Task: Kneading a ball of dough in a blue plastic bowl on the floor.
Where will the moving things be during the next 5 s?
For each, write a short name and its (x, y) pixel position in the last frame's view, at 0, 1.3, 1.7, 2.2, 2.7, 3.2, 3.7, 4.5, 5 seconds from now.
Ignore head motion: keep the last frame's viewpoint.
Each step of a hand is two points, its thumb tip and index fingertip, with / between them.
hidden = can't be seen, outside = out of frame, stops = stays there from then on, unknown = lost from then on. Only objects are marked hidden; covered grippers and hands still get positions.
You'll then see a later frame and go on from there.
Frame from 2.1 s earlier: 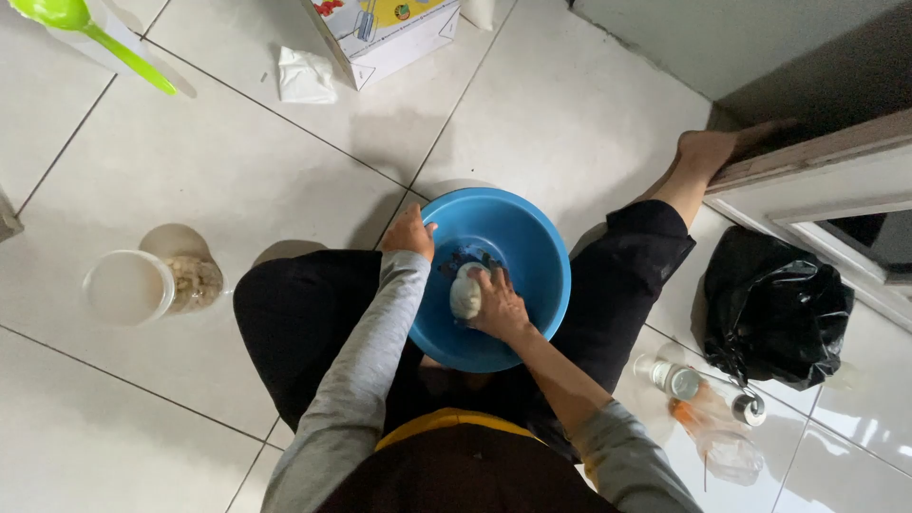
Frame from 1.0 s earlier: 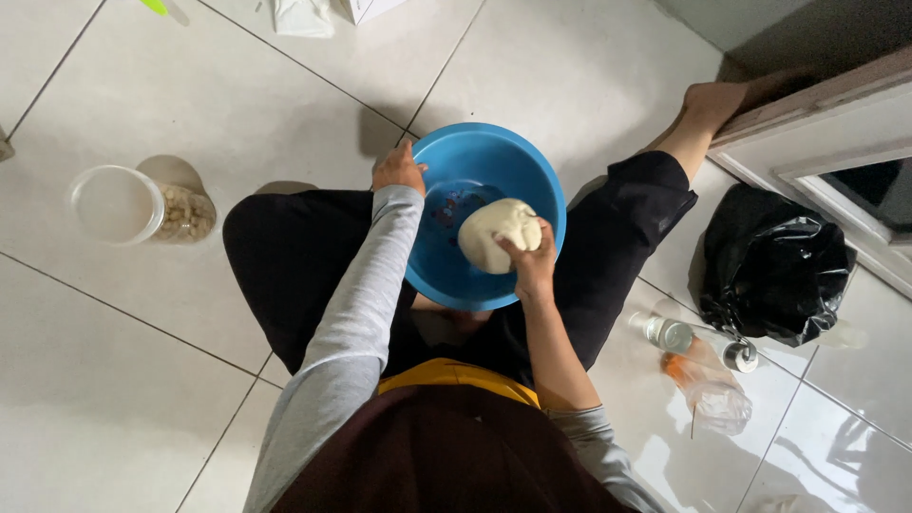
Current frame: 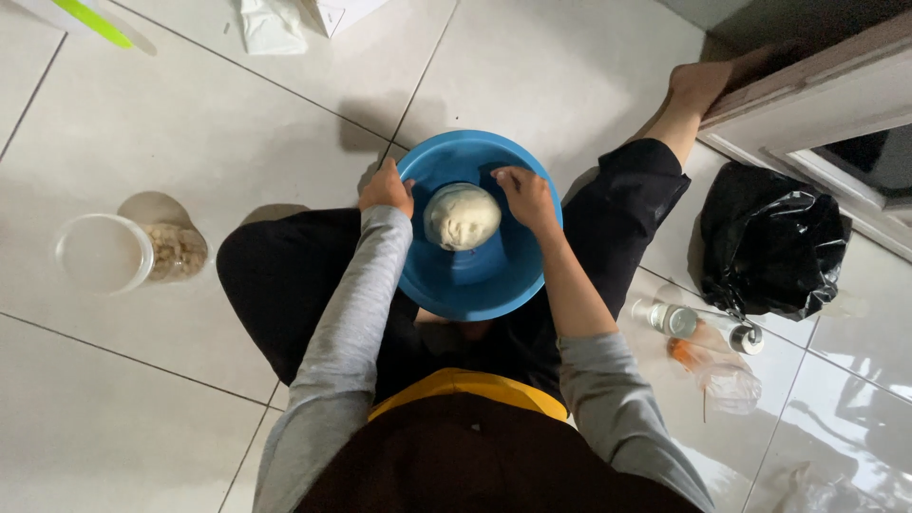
ball of white dough: (463, 218) (455, 248) (449, 240) (458, 272) (495, 229) (483, 242) (460, 246) (458, 260) (457, 226)
left hand: (410, 182)/(390, 167) (433, 148)/(412, 169) (440, 170)/(410, 173) (423, 180)/(400, 158) (421, 179)/(399, 162) (419, 182)/(399, 168) stops
right hand: (498, 170)/(493, 176) (421, 254)/(422, 232) (425, 203)/(427, 190) (424, 259)/(436, 249) (529, 214)/(526, 220) (465, 294)/(462, 282) (460, 198)/(473, 209) (454, 284)/(468, 251) (441, 186)/(466, 183)

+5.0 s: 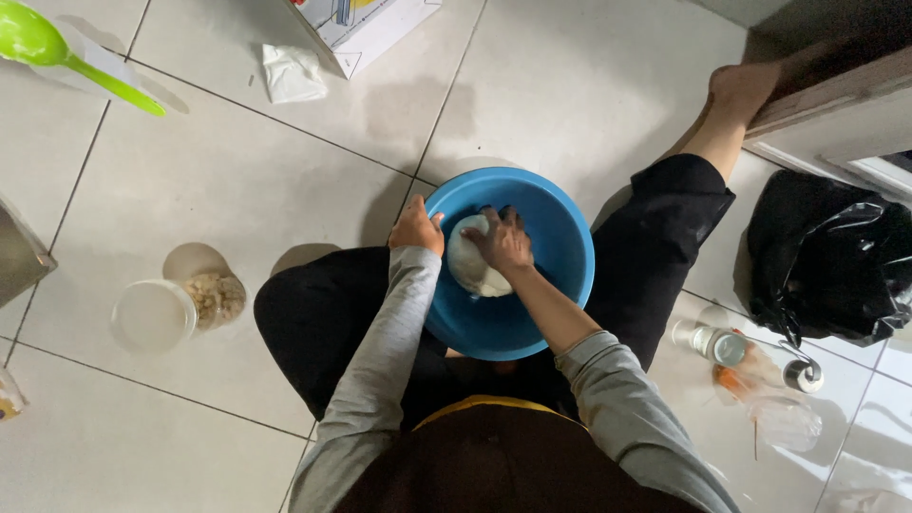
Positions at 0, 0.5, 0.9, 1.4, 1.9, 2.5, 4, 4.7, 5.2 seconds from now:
ball of white dough: (480, 256) (469, 301) (510, 273) (487, 269) (478, 246) (473, 249) (472, 275) (497, 259) (484, 298)
left hand: (438, 216)/(418, 204) (439, 213)/(417, 199) (437, 214)/(417, 205) (449, 203)/(423, 210) (443, 191)/(426, 207) (450, 193)/(425, 203) (447, 198)/(420, 211) (447, 198)/(419, 205) (436, 213)/(411, 194)
right hand: (462, 219)/(489, 210) (471, 321)/(461, 297) (520, 288)/(543, 283) (511, 291)/(522, 277) (456, 249)/(463, 225) (444, 256)/(443, 225) (419, 296)/(430, 289) (482, 223)/(499, 217) (480, 324)/(475, 285)

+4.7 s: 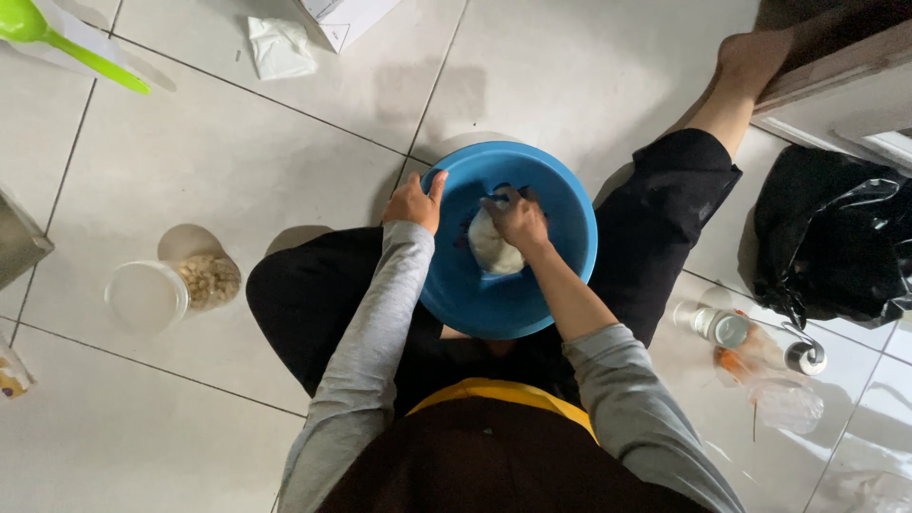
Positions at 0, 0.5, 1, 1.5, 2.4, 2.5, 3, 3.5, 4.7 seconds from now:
ball of white dough: (497, 238) (485, 278) (525, 222) (492, 227) (469, 216) (461, 227) (481, 278) (505, 239) (507, 255)
left hand: (447, 174)/(418, 183) (435, 191)/(410, 171) (433, 191)/(411, 174) (441, 187)/(410, 173) (445, 159)/(420, 172) stops
right hand: (483, 201)/(500, 195) (480, 304)/(475, 264) (513, 235)/(549, 216) (533, 246)/(529, 232) (472, 187)/(490, 184) (444, 196)/(450, 195) (464, 312)/(478, 276) (512, 219)/(527, 209) (513, 246)/(534, 228)

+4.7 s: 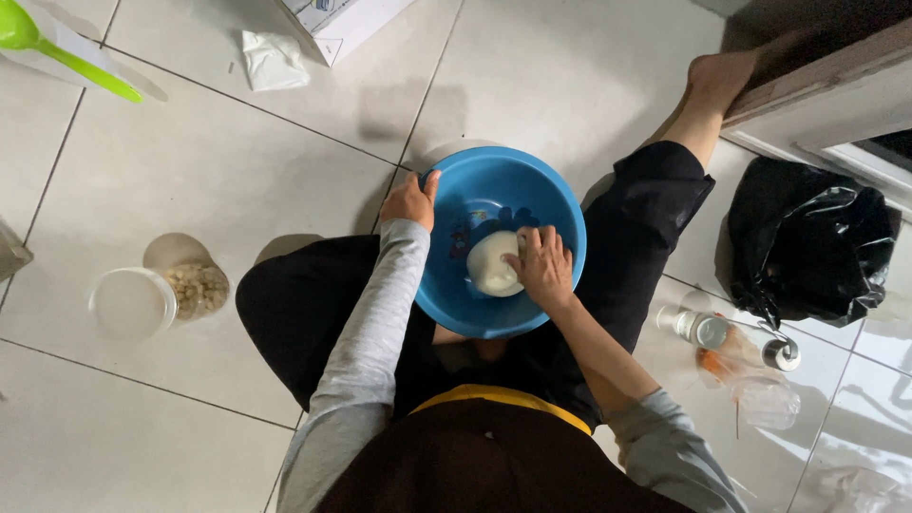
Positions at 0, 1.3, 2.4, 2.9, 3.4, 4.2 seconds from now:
ball of white dough: (499, 264) (483, 227) (463, 250) (470, 235) (475, 281) (475, 234)
left hand: (440, 174)/(415, 183) (448, 182)/(420, 190) (442, 192)/(414, 191) stops
right hand: (504, 255)/(524, 237) (482, 191)/(497, 177) (464, 247)/(462, 222) (458, 202)/(479, 197) (471, 303)/(478, 270) (450, 203)/(485, 203)

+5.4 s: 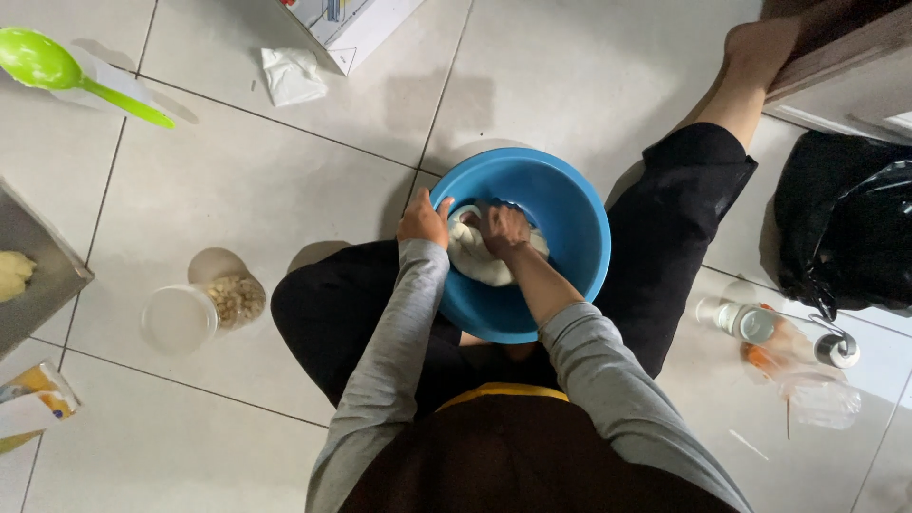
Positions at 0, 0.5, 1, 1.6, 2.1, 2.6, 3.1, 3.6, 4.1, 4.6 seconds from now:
ball of white dough: (492, 247) (491, 290) (515, 224) (495, 241) (498, 258) (504, 261) (506, 246) (517, 285) (509, 229) (492, 232)
right hand: (481, 209)/(493, 225) (472, 283)/(490, 283) (495, 256)/(507, 226) (507, 243)/(526, 263) (474, 252)/(485, 252) (467, 271)/(481, 249) (465, 216)/(477, 199) (510, 302)/(503, 279) (488, 268)/(495, 242) (497, 179)/(508, 186)

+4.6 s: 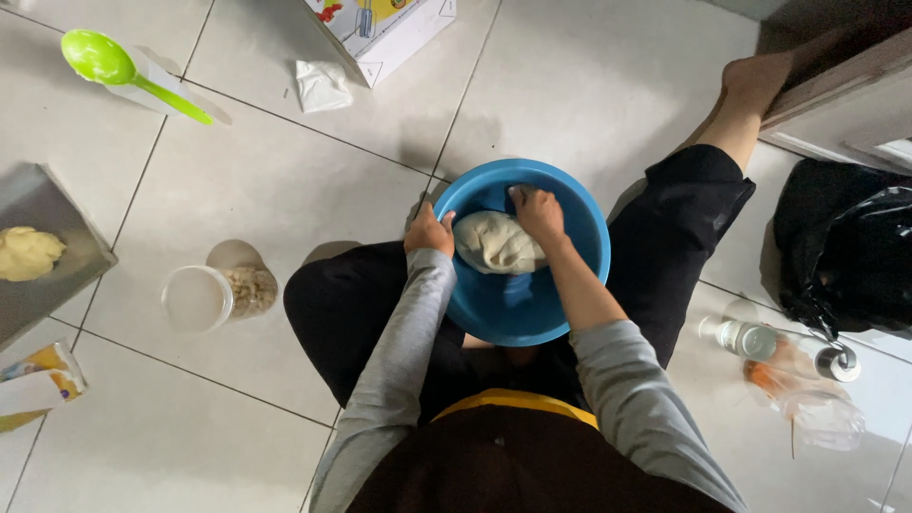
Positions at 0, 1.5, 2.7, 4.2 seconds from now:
ball of white dough: (500, 242) (495, 292) (502, 260) (507, 285)
left hand: (452, 213)/(427, 206) (450, 223)/(435, 200) (450, 226)/(435, 203) (453, 231)/(434, 210)
right hand: (508, 192)/(518, 199) (475, 304)/(482, 272) (484, 230)/(492, 238) (473, 311)/(490, 287)

